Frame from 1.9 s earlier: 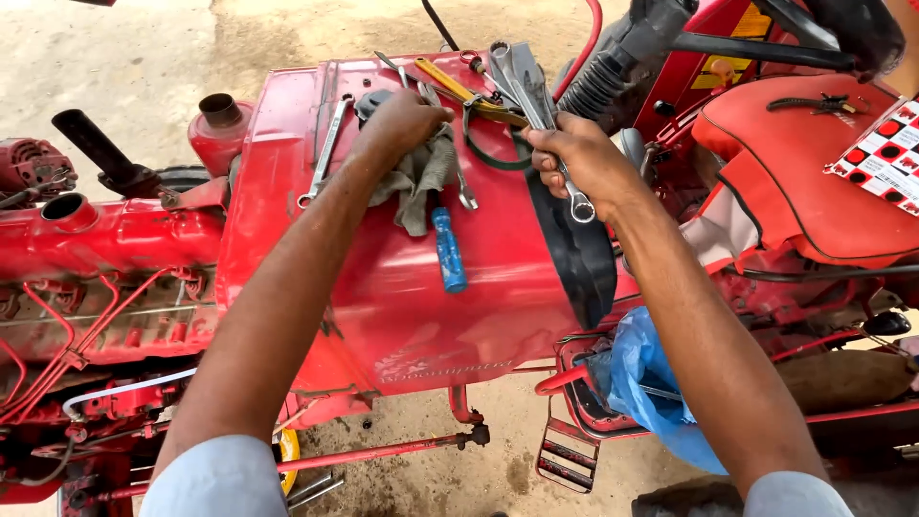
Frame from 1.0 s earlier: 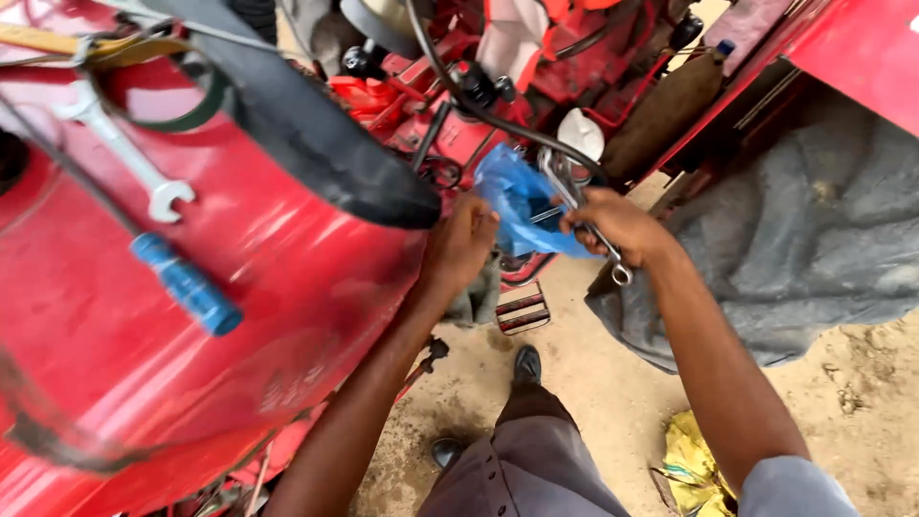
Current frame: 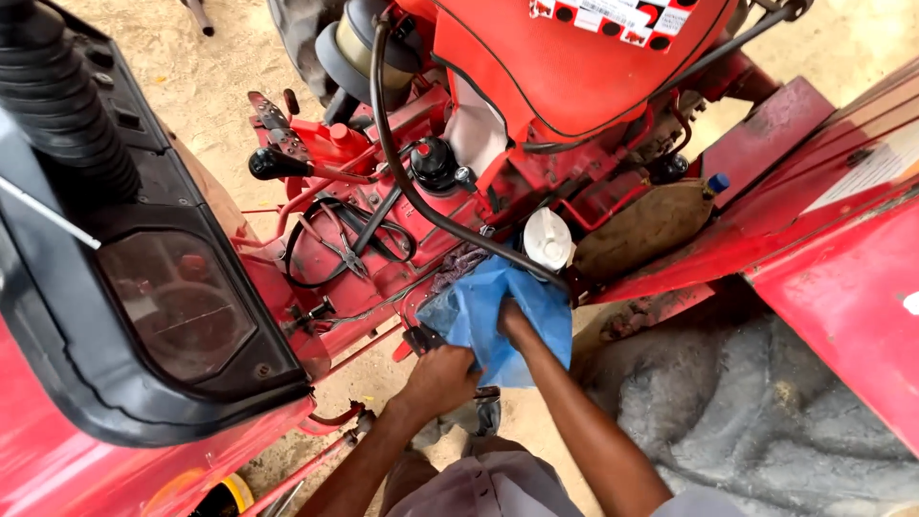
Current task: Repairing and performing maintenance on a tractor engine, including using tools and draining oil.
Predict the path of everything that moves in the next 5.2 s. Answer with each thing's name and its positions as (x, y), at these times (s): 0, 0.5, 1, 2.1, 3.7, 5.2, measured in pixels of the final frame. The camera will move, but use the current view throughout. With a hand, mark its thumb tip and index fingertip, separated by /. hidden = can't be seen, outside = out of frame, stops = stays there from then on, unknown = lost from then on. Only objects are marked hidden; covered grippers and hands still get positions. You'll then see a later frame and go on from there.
grey-green cloth rag: (457, 416) (443, 397) (444, 380) (465, 377) (365, 464) outside
blue plastic bag: (503, 319) (508, 306) (506, 289) (492, 292) (430, 332) hidden
left hand: (480, 373)/(463, 372) (454, 363)/(465, 344) (463, 337)/(456, 334) (494, 314)/(477, 319) (427, 337)/(428, 311) outside
right hand: (484, 303)/(480, 297) (501, 269)/(502, 262) (510, 225)/(525, 214) (511, 287)/(509, 278) (482, 286)/(465, 282) outside

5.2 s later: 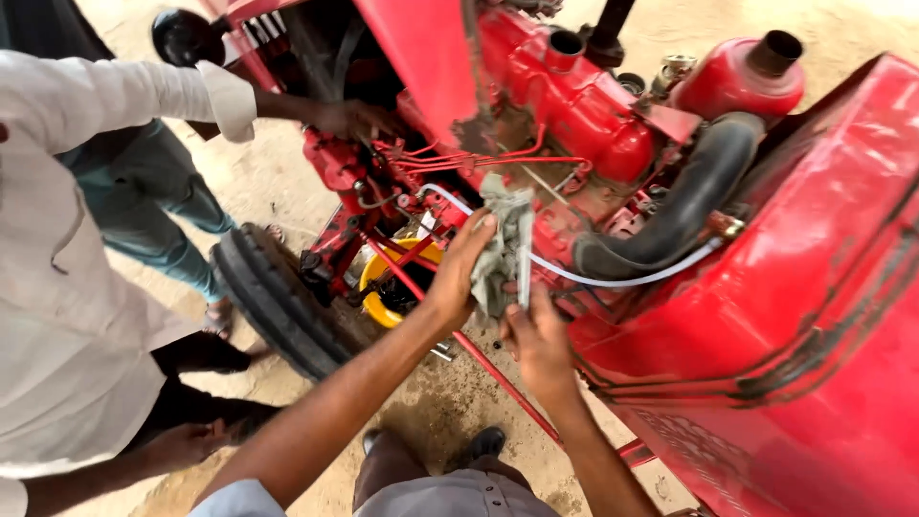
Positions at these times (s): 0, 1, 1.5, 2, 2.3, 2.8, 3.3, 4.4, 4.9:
grey-green cloth rag: (498, 247) (341, 284) (377, 258) (386, 261) (385, 264) (385, 265) stops
long steel ring spanner: (524, 266) (411, 360) (441, 305) (450, 276) (453, 240) hidden hidden (463, 234) (462, 239)
left hand: (497, 228)/(505, 218) (391, 277)/(397, 256) (423, 269)/(424, 268) (433, 260)/(429, 252) (428, 254)/(427, 249) (431, 256)/(432, 247) (432, 254)/(433, 246) (439, 265)/(439, 260) (441, 263)/(439, 259)
right hand: (510, 311)/(505, 293) (416, 359)/(409, 359) (443, 308)/(438, 306) (451, 268)/(445, 266) (446, 241)/(441, 242) (429, 236)/(429, 231) (436, 235)/(431, 231) (449, 239)/(445, 239) (441, 241)/(439, 242)

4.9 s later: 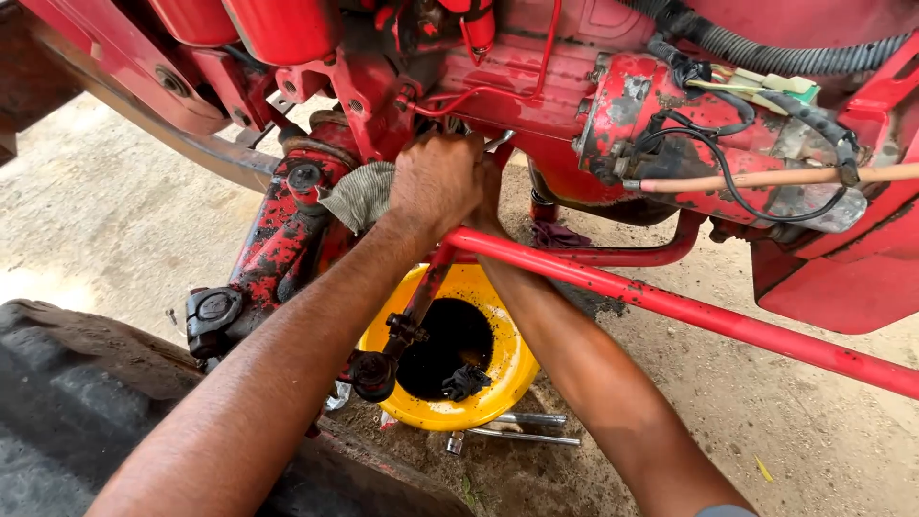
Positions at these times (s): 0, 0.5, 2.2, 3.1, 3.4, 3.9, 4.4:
grey-green cloth rag: (359, 197) (367, 200) hidden (423, 172) (424, 177) (414, 166) (418, 167)
long steel ring spanner: (495, 144) (506, 151) hidden (577, 190) (567, 201) (574, 168) (440, 149)
right hand: (455, 157)/(452, 160) (436, 188)/(448, 178) (554, 170)/(541, 177) (552, 183)/(539, 184) (554, 192)/(542, 194) (534, 183)/(524, 172) (495, 177)/(483, 167)

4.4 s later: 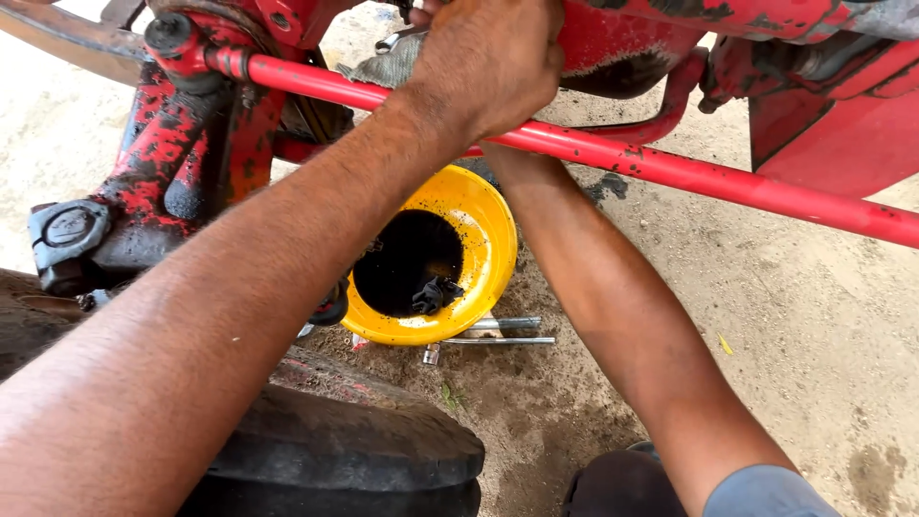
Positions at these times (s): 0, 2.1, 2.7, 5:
grey-green cloth rag: (385, 63) hidden hidden outside
long steel ring spanner: (406, 34) hidden (620, 94) hidden
left hand: (543, 46)/(537, 36) (576, 81)/(577, 79) (582, 94)/(585, 91) unknown
right hand: (489, 69)/(469, 55) (608, 31)/(600, 55) (635, 67)/(625, 65) unknown

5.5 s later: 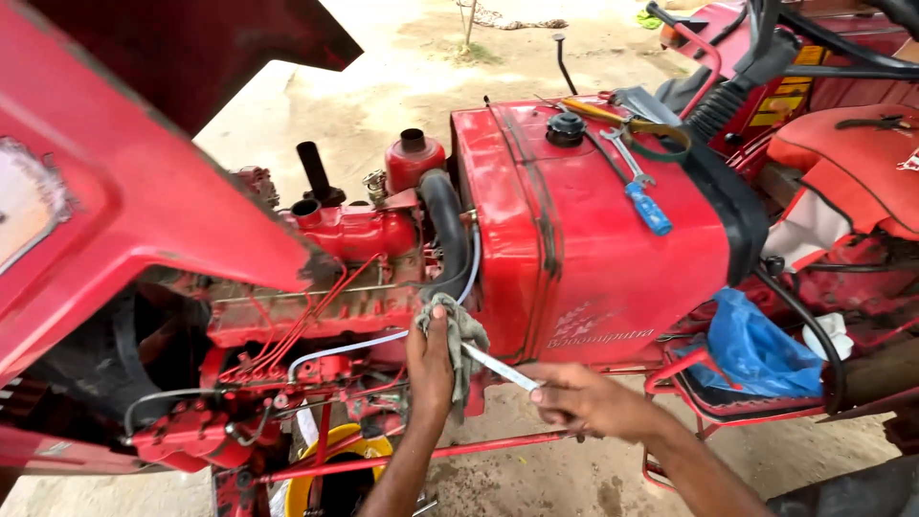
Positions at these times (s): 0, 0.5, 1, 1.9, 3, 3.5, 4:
grey-green cloth rag: (457, 345) (542, 210) (548, 202) (508, 208) (423, 299) (497, 222) (588, 340)
long steel ring spanner: (503, 371) (592, 125) (561, 114) stops
left hand: (435, 307)/(453, 318) (523, 169)/(538, 164) (521, 155)/(535, 132) (505, 195)/(489, 158) (449, 178)/(430, 143) (492, 190)/(475, 178) (576, 325)/(562, 312)
right hand: (534, 395)/(506, 376) (611, 140)/(606, 132) (552, 157)/(548, 147) (497, 148)/(503, 150) (394, 223)/(398, 220) (485, 178)/(494, 177) (576, 298)/(572, 293)

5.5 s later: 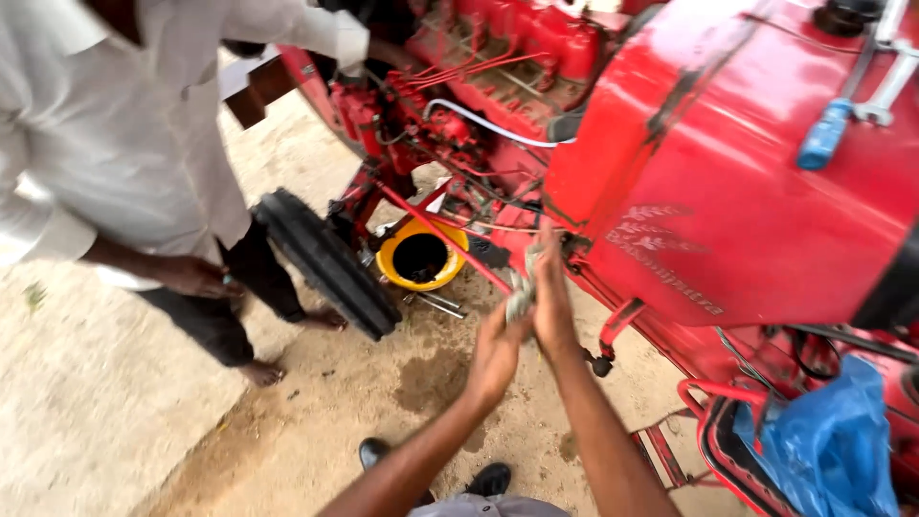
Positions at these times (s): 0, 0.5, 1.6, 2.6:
grey-green cloth rag: (523, 292) (548, 308) (150, 365) (277, 308)
left hand: (528, 311)/(530, 289) (539, 279)/(554, 272) (134, 345)/(134, 319) (295, 332)/(280, 306)
right hand: (550, 254)/(550, 220) (589, 252)/(573, 222) (211, 377)/(181, 368) (241, 252)/(219, 260)

